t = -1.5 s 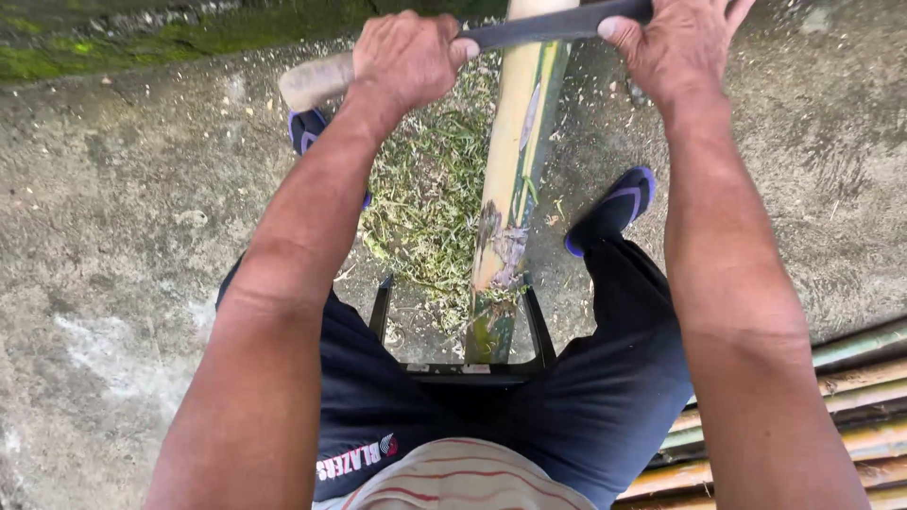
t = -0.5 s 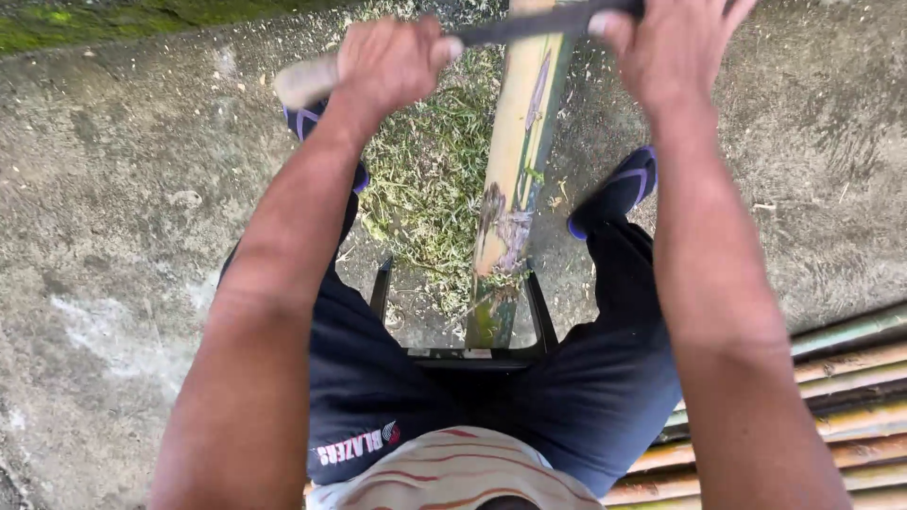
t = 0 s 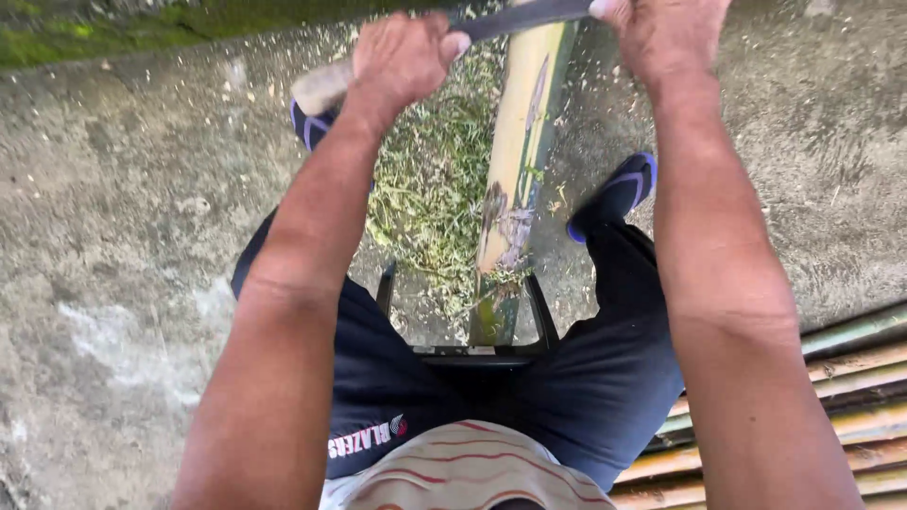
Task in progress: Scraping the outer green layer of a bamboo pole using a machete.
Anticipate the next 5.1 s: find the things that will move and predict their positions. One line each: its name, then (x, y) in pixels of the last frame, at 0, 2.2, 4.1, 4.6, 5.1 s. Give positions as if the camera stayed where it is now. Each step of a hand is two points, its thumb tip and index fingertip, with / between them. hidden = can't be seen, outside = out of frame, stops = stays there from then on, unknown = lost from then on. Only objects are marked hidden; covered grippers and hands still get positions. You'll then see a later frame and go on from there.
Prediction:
machete with wooden handle: (502, 23) (524, 23) (506, 69) (516, 201) (519, 159)
left hand: (466, 41)/(433, 56) (492, 41)/(461, 38) (473, 89)/(447, 94) (468, 225)/(446, 223) (485, 178)/(460, 172)

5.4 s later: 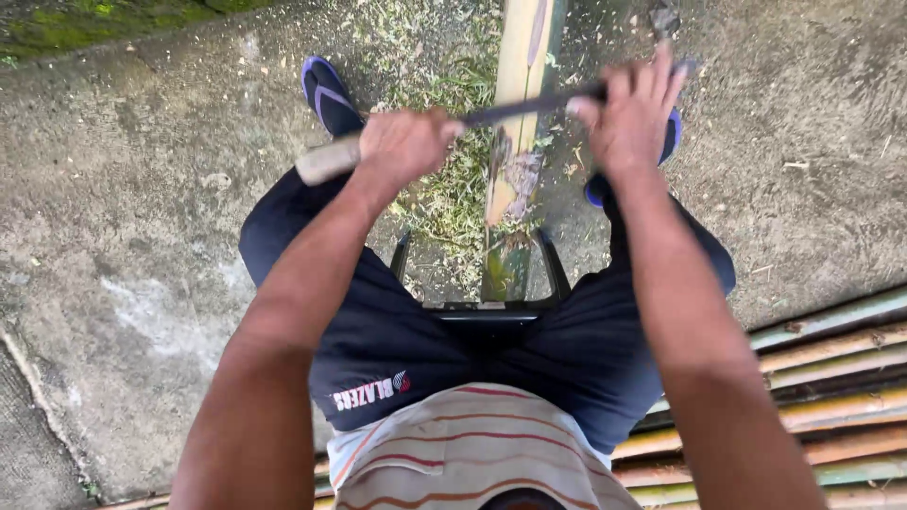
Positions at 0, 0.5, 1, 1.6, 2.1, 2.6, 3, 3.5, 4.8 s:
machete with wooden handle: (499, 113) (492, 155) (491, 135) (501, 34) (494, 71) (497, 74) (508, 76) (501, 45) (491, 183)
left hand: (456, 119)/(439, 114) (460, 159)/(440, 151) (463, 158)/(446, 155) (464, 68)/(443, 79) (457, 92)/(434, 101) (450, 99)/(437, 111) (456, 107)/(433, 123) (454, 84)/(443, 84) (461, 195)/(441, 196)
right hand: (573, 99)/(607, 59) (563, 145)/(598, 111) (568, 128)/(600, 94) (586, 24)/outside (574, 45)/(614, 3) (577, 56)/(612, 0) (576, 70)/(611, 31) (582, 40)/(615, 6) (560, 175)/(585, 145)

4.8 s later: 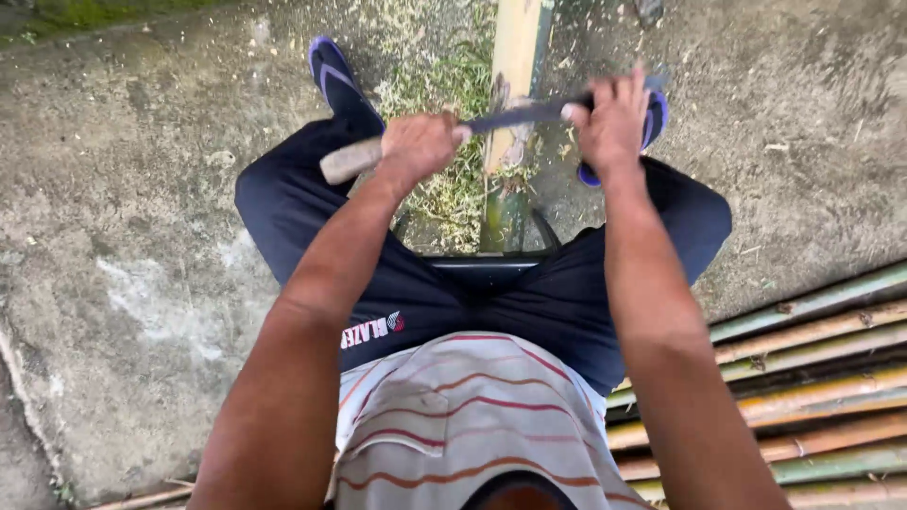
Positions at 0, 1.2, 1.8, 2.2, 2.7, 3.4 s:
machete with wooden handle: (496, 122) (492, 119) (499, 117) (464, 27) (509, 101) (501, 60)
left hand: (467, 125)/(448, 133) (472, 144)/(457, 146) (475, 147)/(456, 160) (445, 58)/(439, 78) (460, 116)/(450, 118) (462, 103)/(453, 127)
right hand: (561, 117)/(585, 88) (571, 128)/(590, 103) (702, 124)/(743, 95) (722, 134)/(746, 124) (726, 135)/(743, 121) (722, 129)/(740, 113)

